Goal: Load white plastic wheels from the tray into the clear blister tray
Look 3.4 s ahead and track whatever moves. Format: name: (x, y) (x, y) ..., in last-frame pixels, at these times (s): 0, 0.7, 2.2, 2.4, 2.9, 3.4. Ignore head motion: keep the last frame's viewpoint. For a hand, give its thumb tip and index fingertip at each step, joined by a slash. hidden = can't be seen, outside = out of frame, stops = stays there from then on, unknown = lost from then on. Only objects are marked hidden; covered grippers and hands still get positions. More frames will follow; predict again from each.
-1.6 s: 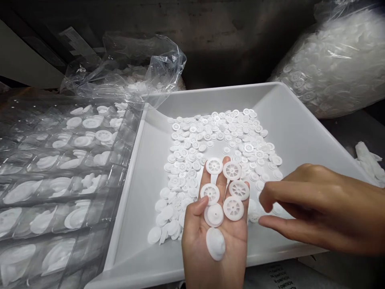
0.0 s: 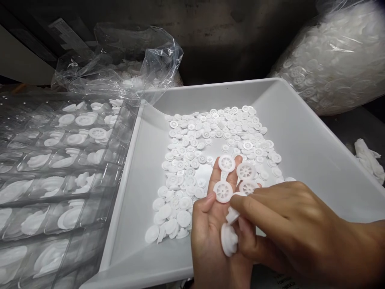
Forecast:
right hand: (239, 219)/(250, 237) (244, 212)/(240, 211) (266, 267)/(256, 250) (268, 264)/(254, 241) (270, 270)/(247, 247) (266, 269)/(238, 243)

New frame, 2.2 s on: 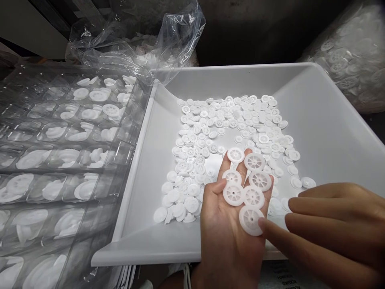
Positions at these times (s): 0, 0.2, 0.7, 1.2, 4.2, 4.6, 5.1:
handful of white plastic wheels: (247, 188) (247, 189) (247, 186) (246, 187) hidden (243, 195) (243, 194)
right hand: (288, 265)/(273, 246) (292, 263)/(271, 236) (288, 268)/(261, 241) (282, 266)/(252, 236) unknown

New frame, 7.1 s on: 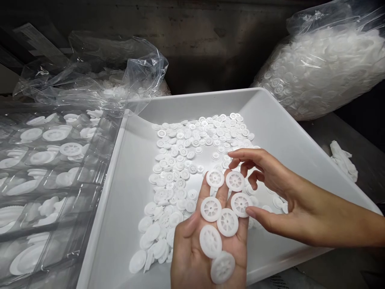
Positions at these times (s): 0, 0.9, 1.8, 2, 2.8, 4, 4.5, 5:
handful of white plastic wheels: (224, 221) (221, 218) (222, 218) (222, 218) (221, 221) (220, 218) (256, 229) (266, 229)
left hand: (196, 200)/(208, 180) (193, 198)/(205, 172) (195, 198)/(203, 177) (194, 199)/(205, 173) (192, 199)/(209, 167) (186, 201)/(207, 167) (237, 231)/(221, 188) (220, 221)/(200, 186)

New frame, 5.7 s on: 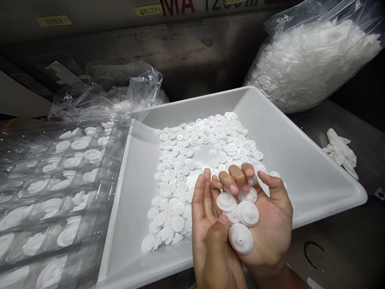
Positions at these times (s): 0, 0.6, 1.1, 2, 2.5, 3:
handful of white plastic wheels: (239, 214) (226, 208) (212, 207) (218, 207) (223, 207) (226, 209)
left hand: (220, 201)/(204, 177) (201, 189)/(207, 180) (197, 190)/(201, 178) (205, 186)/(212, 170) (223, 194)/(216, 169) (216, 194)/(219, 169)
right hand: (261, 173)/(257, 187) (263, 174)/(260, 196) (280, 186)/(265, 214) (231, 208)/(228, 216) (252, 207)/(236, 205) (245, 205)/(240, 199)

